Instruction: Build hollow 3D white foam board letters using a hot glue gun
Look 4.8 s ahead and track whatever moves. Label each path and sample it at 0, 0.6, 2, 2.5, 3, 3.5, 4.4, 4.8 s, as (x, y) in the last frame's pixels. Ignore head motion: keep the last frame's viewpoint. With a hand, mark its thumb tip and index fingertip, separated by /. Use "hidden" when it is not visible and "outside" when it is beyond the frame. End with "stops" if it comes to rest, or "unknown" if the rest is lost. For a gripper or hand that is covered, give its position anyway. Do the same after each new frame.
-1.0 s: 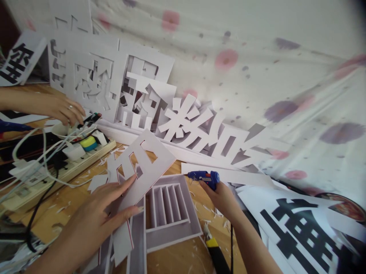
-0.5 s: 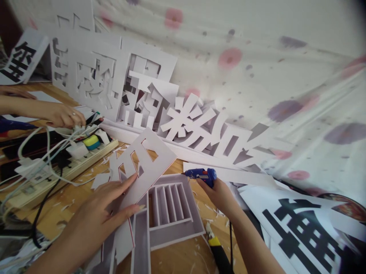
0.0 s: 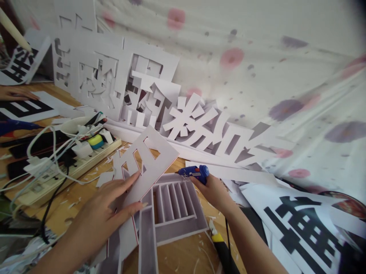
blue hot glue gun: (198, 173) (185, 173) (249, 215) (256, 224) (259, 230) stops
flat white foam letter face: (136, 180) (130, 180) (156, 198) (166, 206) (167, 211) (165, 208) stops
left hand: (137, 203)/(137, 173) (132, 203)/(132, 174) (168, 215)/(166, 186) (176, 237)/(179, 206) (178, 252)/(188, 222) (173, 238)/(180, 216) (175, 234)/(179, 213) (177, 234)/(178, 213)
right hand: (192, 177)/(195, 181) (178, 178)/(181, 177) (244, 216)/(239, 218) (271, 233)/(281, 222) (212, 237)/(208, 212) (208, 232)/(205, 205) (204, 241)/(206, 206) (203, 242)/(205, 206)

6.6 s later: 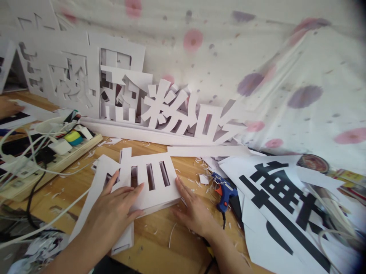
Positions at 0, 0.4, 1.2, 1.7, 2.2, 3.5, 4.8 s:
left hand: (140, 201)/(146, 186) (139, 203)/(144, 186) (137, 207)/(144, 188) (137, 209)/(144, 192) (134, 209)/(145, 194) (138, 211)/(145, 194) unknown
right hand: (176, 210)/(177, 178) (175, 211)/(173, 180) (177, 203)/(173, 181) (180, 207)/(172, 181) (154, 169)/(147, 151) (162, 162)/(155, 162) (162, 162)/(153, 161)

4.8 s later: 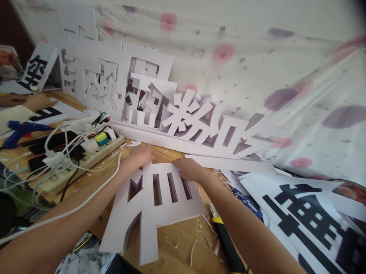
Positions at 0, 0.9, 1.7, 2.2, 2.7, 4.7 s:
right hand: (183, 170)/(173, 168) (183, 172)/(173, 161) (183, 170)/(183, 161) stops

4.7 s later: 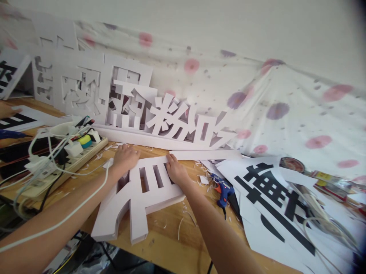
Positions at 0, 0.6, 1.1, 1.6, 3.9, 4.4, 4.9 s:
flat white foam letter face: (142, 188) (142, 191) (142, 193) (142, 189) hidden (163, 162) (163, 164)
hollow white foam letter body: (143, 194) (143, 194) (143, 194) (143, 194) hidden (165, 158) (164, 159)
left hand: (140, 152)/(138, 149) (162, 159)/(158, 160) (162, 161)/(157, 160) (163, 159)/(160, 155) unknown
right hand: (168, 162)/(166, 155) (168, 162)/(166, 154) (167, 162)/(167, 155) (165, 164)/(166, 156) (189, 170)/(214, 149) (184, 156)/(186, 144) (188, 149)/(187, 140)

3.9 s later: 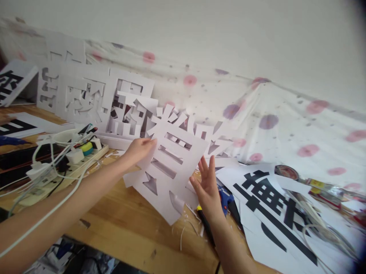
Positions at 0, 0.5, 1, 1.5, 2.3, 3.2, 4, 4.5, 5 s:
flat white foam letter face: hidden (166, 168) (165, 171) (164, 173) (170, 172) (174, 198) (180, 206) (184, 207) (169, 215)
hollow white foam letter body: hidden (167, 165) (167, 166) (165, 171) (173, 161) (174, 180) (179, 187) (184, 188) (175, 195)
right hand: (192, 176)/(214, 156) (187, 163)/(187, 151) (190, 156)/(188, 148) (188, 150)/(189, 148) (204, 161)/(198, 144) (227, 185)/(208, 170) (235, 195)/(214, 175) (241, 195)/(219, 175) (249, 184)/(228, 171)

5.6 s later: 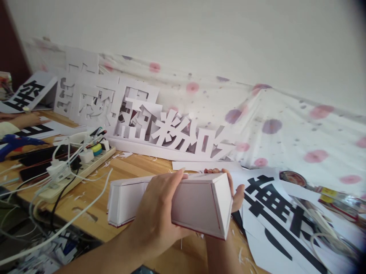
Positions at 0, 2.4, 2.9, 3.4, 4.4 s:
flat white foam letter face: (174, 225) (162, 198) stops
hollow white foam letter body: (177, 202) (161, 205) (160, 205) stops
right hand: (244, 186)/(224, 173) (176, 172)/(173, 181) (168, 175)/(177, 165) (164, 181)/(172, 170) (164, 181)/(172, 170)

